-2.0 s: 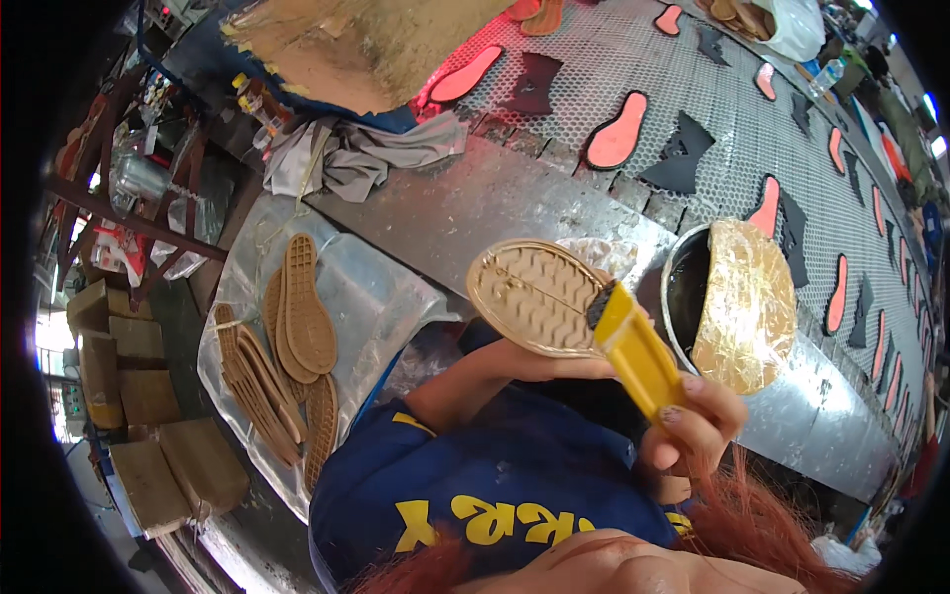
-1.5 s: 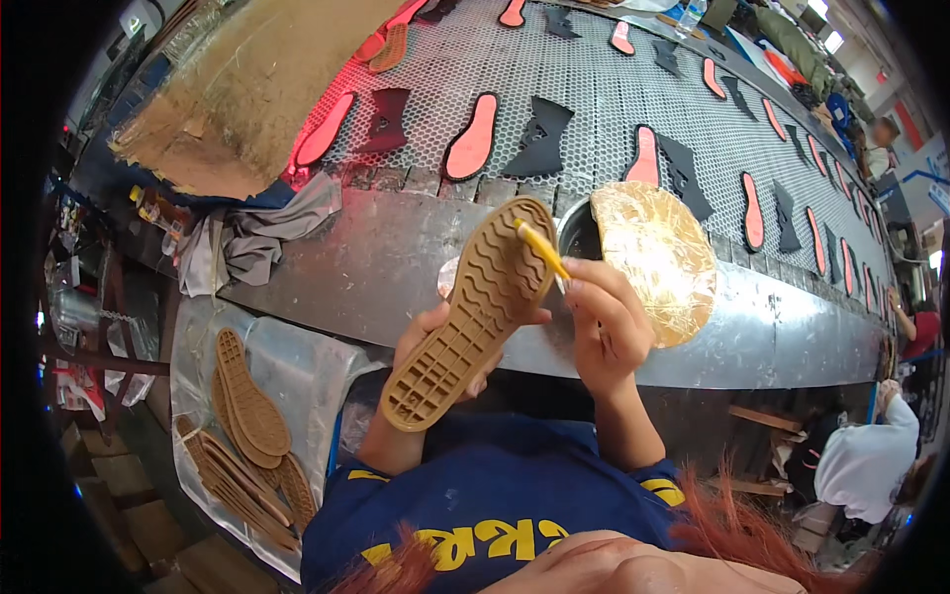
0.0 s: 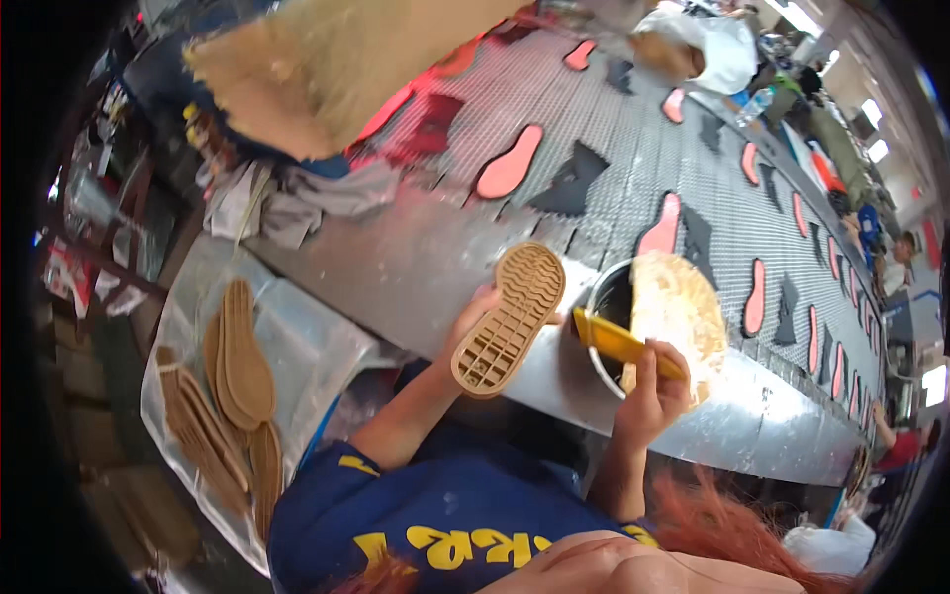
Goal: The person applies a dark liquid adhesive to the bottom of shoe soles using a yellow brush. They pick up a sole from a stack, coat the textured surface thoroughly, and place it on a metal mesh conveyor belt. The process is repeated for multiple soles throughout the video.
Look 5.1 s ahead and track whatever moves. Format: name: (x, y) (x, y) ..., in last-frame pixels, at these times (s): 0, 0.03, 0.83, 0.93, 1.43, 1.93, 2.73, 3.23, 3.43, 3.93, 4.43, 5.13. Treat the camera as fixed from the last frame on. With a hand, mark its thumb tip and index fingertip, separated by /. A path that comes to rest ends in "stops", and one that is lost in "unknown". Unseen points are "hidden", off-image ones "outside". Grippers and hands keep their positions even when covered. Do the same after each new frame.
yellow glue brush: (623, 345) (626, 348) (655, 345) (632, 338) (593, 338) (601, 349) (601, 346) (608, 355) (608, 357) (609, 352) (626, 355) (639, 365)
tan rubber shoe sole: (509, 318) (512, 308) (517, 82) stops
tan rubber shoe sole: (245, 353) (245, 353) (245, 353) (230, 341) (225, 323) (385, 266) (396, 270) (398, 267) (400, 267) (403, 269) (409, 255) (569, 341)
tan rubber shoe sole: (224, 374) (224, 374) (224, 374) (220, 378) (219, 332) (396, 257) (417, 263) (379, 252) stops
left hand: (502, 277)/(540, 275) (506, 262)/(545, 259) (315, 308)/(277, 271) (275, 313)/(234, 288) (251, 337)/(209, 314) (348, 263)/(322, 216) (368, 267)/(338, 229) (402, 270)/(353, 223) (430, 283)/(377, 232) (442, 309)/(396, 292) (401, 292)/(407, 270) (548, 387)/(564, 357)
right hand: (644, 349)/(648, 337) (651, 356)/(656, 344) (681, 357)/(684, 348) (656, 352)/(657, 342) (610, 347)/(607, 337) (618, 360)/(617, 353) (613, 361)/(611, 351) (618, 366)/(619, 359) (620, 370)/(620, 363) (620, 375)/(618, 370) (632, 377)/(633, 370) (656, 370)/(655, 359)

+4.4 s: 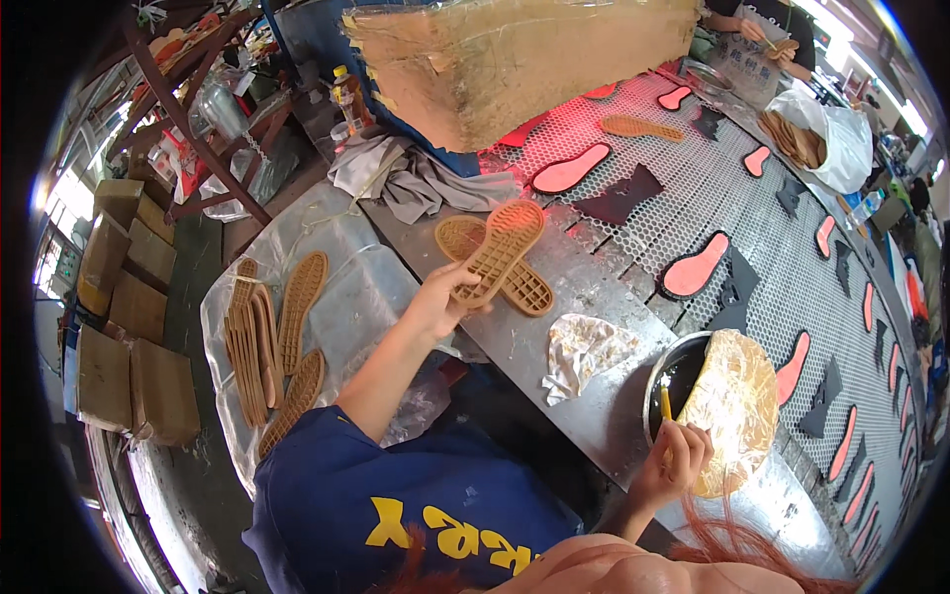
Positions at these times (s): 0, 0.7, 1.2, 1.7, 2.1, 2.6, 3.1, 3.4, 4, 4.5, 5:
yellow glue brush: (667, 407) (676, 423) (659, 378) (662, 364) (662, 367) (660, 374) (625, 391) (609, 402) (581, 417) (587, 409) (628, 401)
tan rubber shoe sole: (497, 255) (616, 377) (571, 341) (587, 358) (603, 380) (613, 386) (621, 363) (628, 347) (618, 339) (610, 358) (612, 365)
left hand: (478, 282)/(491, 266) (581, 411)/(608, 392) (525, 352)/(562, 372) (533, 356)/(570, 387) (543, 380)/(578, 412) (549, 402)/(585, 415) (562, 359)/(598, 391) (578, 346)/(613, 365) (570, 308)/(619, 353) (568, 314)/(614, 358) (573, 325)/(613, 373)
right hand: (665, 431)/(667, 424) (691, 432)/(693, 422) (676, 395)/(684, 387) (659, 418)/(677, 407) (650, 428)/(666, 417) (654, 433)/(663, 424) (627, 441)/(638, 432) (597, 447)/(617, 439) (597, 465)/(603, 453) (649, 432)/(632, 428) (711, 416)/(690, 407)

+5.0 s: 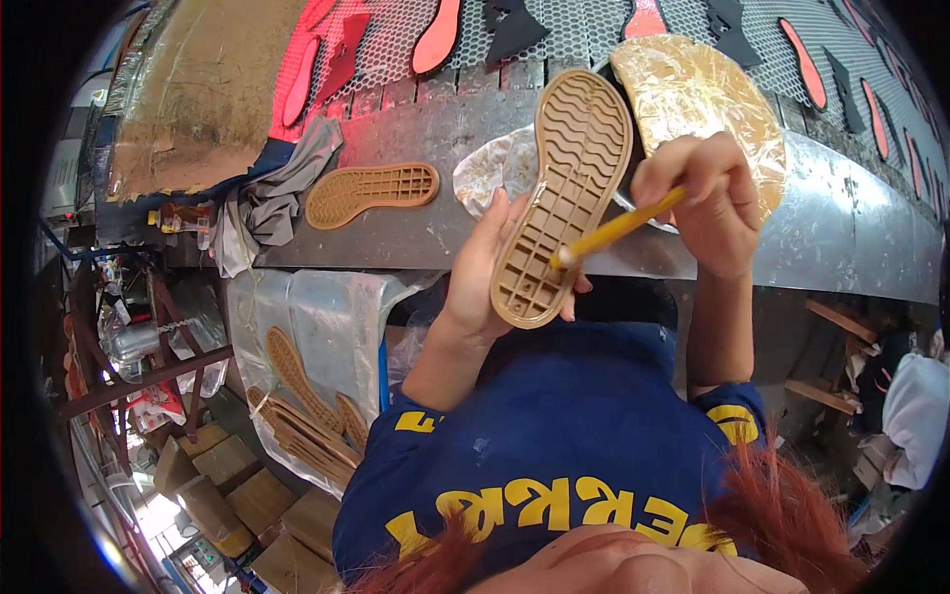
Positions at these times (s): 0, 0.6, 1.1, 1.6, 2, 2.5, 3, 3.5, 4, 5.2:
yellow glue brush: (616, 229) (619, 161) (658, 154) (563, 193) (538, 216) (458, 281) (430, 330) (422, 329) (490, 271) (480, 290)
tan rubber shoe sole: (564, 198) (425, 230) (429, 248) (446, 269) (457, 274) (472, 260) (477, 264) (490, 253) (459, 229) (476, 212)
left hand: (492, 186)/(579, 193) (480, 226)/(427, 168) (484, 242)/(403, 187) (514, 259)/(435, 194) (475, 247)/(464, 183) (518, 223)/(448, 165) (491, 246)/(504, 180) (485, 228)/(537, 199) (485, 237)/(515, 178) (427, 198)/(522, 187)
right hand: (733, 180)/(698, 183) (642, 175)/(635, 165) (738, 207)/(705, 187) (593, 285)/(594, 234) (570, 314)/(572, 253) (487, 392)/(487, 331) (478, 450)/(466, 391) (474, 447)/(467, 391) (553, 381)/(565, 321) (538, 305)/(517, 304)

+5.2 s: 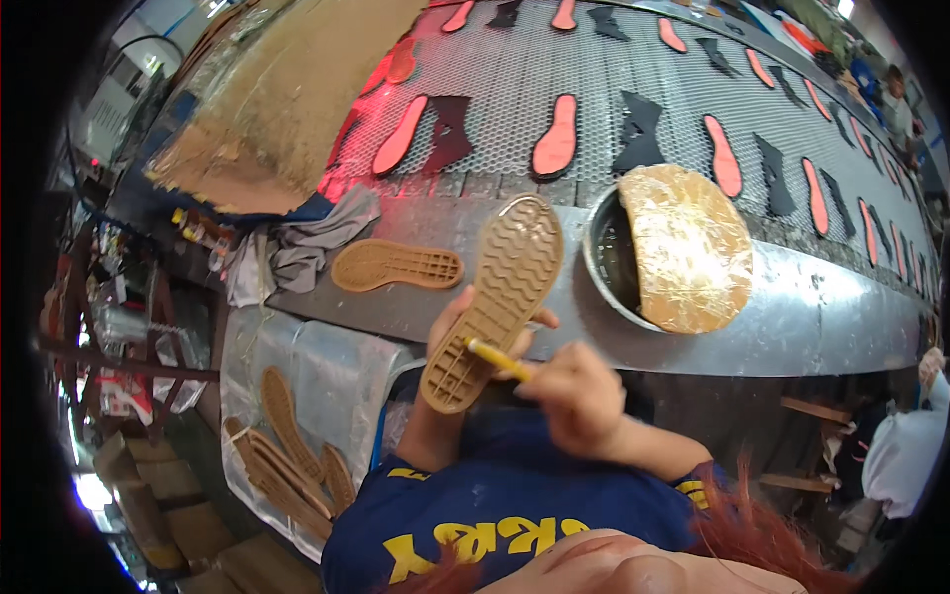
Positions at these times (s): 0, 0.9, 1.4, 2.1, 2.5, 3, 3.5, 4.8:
yellow glue brush: (502, 359) (611, 280) (626, 294) (677, 266) (711, 307) (693, 295) (701, 273) (625, 284)
tan rubber shoe sole: (496, 301) (502, 298) (420, 91) stops
tan rubber shoe sole: (396, 266) (396, 266) (396, 266) (396, 266) (396, 266) (396, 266) (396, 266) (404, 246)
pink insole with black edge: (399, 135) (399, 135) (399, 135) (399, 135) (371, 134) (365, 115) (337, 147) hidden
left hand: (465, 283)/(538, 286) (478, 262)/(524, 262) (468, 173)/(461, 153) (406, 160)/(389, 133) (379, 164)/(353, 137) (375, 146)/(349, 130) (435, 220)/(430, 180) (407, 255)/(335, 235)
right hand: (545, 377)/(532, 371) (650, 294)/(659, 280) (661, 305)/(667, 294) (717, 293)/(725, 281) (739, 326)/(746, 320) (727, 313)/(736, 305) (731, 289)/(737, 278) (654, 308)/(652, 295)

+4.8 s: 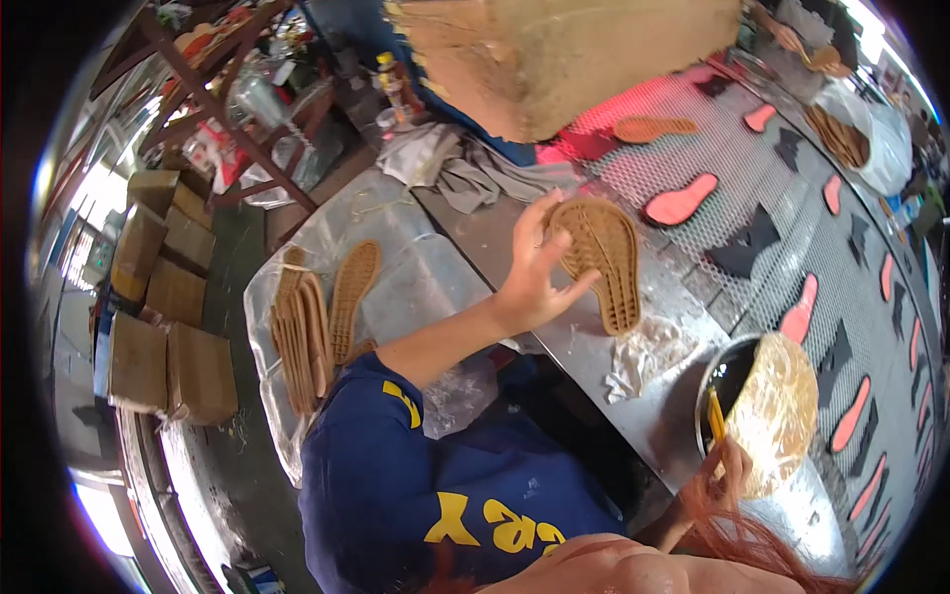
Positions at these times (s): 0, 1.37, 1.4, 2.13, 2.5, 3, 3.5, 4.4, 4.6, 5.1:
yellow glue brush: (717, 417) (725, 403) (730, 404) (734, 390) (725, 398) (695, 429) (657, 460) (646, 468) (646, 471) (677, 469)
tan rubber shoe sole: (601, 263) (632, 361) (635, 364) (661, 412) (665, 415) (672, 408) (678, 383) (669, 411) (667, 425) (660, 426)
left hand: (597, 271)/(569, 214) (613, 333)/(645, 373) (617, 338)/(647, 376) (649, 404)/(669, 414) (648, 393)/(675, 419) (650, 369)/(687, 402) (657, 346)/(701, 376) (668, 376)/(697, 401) (670, 391)/(693, 427) (662, 395)/(674, 445)
right hand: (720, 449)/(729, 440) (752, 422)/(754, 409) (756, 424)/(758, 411) (732, 441)/(739, 427) (734, 451)/(737, 435) (710, 472)/(712, 459) (666, 507)/(676, 488) (710, 480)/(695, 479) (710, 479)/(692, 477) (745, 485)/(735, 480)

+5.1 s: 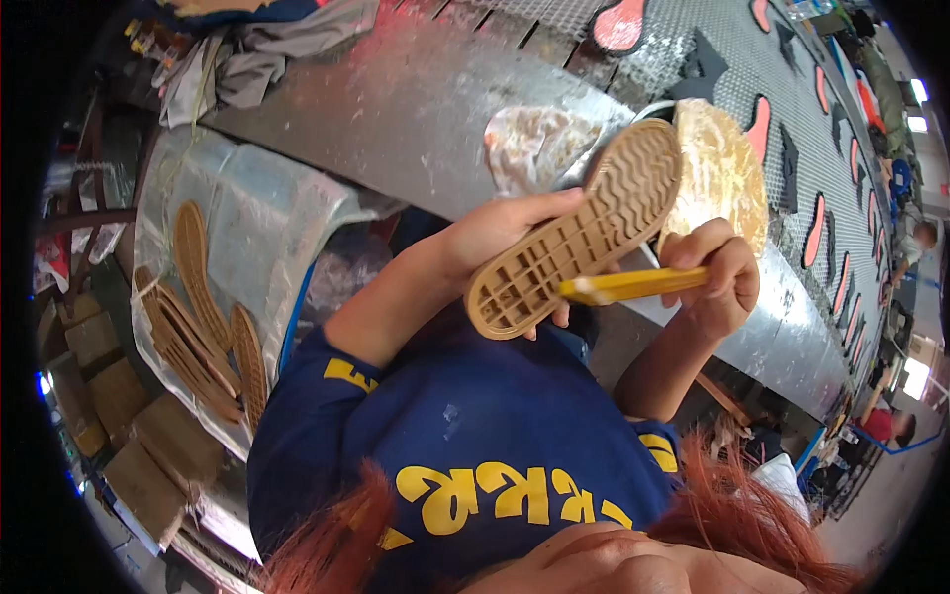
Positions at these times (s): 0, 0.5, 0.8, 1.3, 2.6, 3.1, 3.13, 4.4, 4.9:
yellow glue brush: (631, 284) (665, 201) (672, 207) (712, 229) (601, 243) (558, 285) (553, 289) (734, 239) (619, 192)
tan rubber shoe sole: (582, 230) (483, 154) (492, 177) (523, 205) (543, 240) (544, 231) (546, 233) (500, 146) (555, 190)
left hand: (566, 189)/(611, 250) (532, 181)/(482, 72) (551, 208)/(497, 92) (579, 220)/(565, 123) (588, 244)/(546, 142) (590, 220)/(579, 145) (585, 228)/(575, 146) (499, 129)/(545, 101) (525, 139)/(602, 169)
right hand: (736, 286)/(718, 281) (685, 224)/(689, 212) (675, 214)/(682, 200) (741, 250)/(744, 239) (592, 350)/(623, 290) (561, 413)/(593, 330) (558, 422)/(588, 336) (736, 305)/(760, 290) (647, 241)/(659, 228)

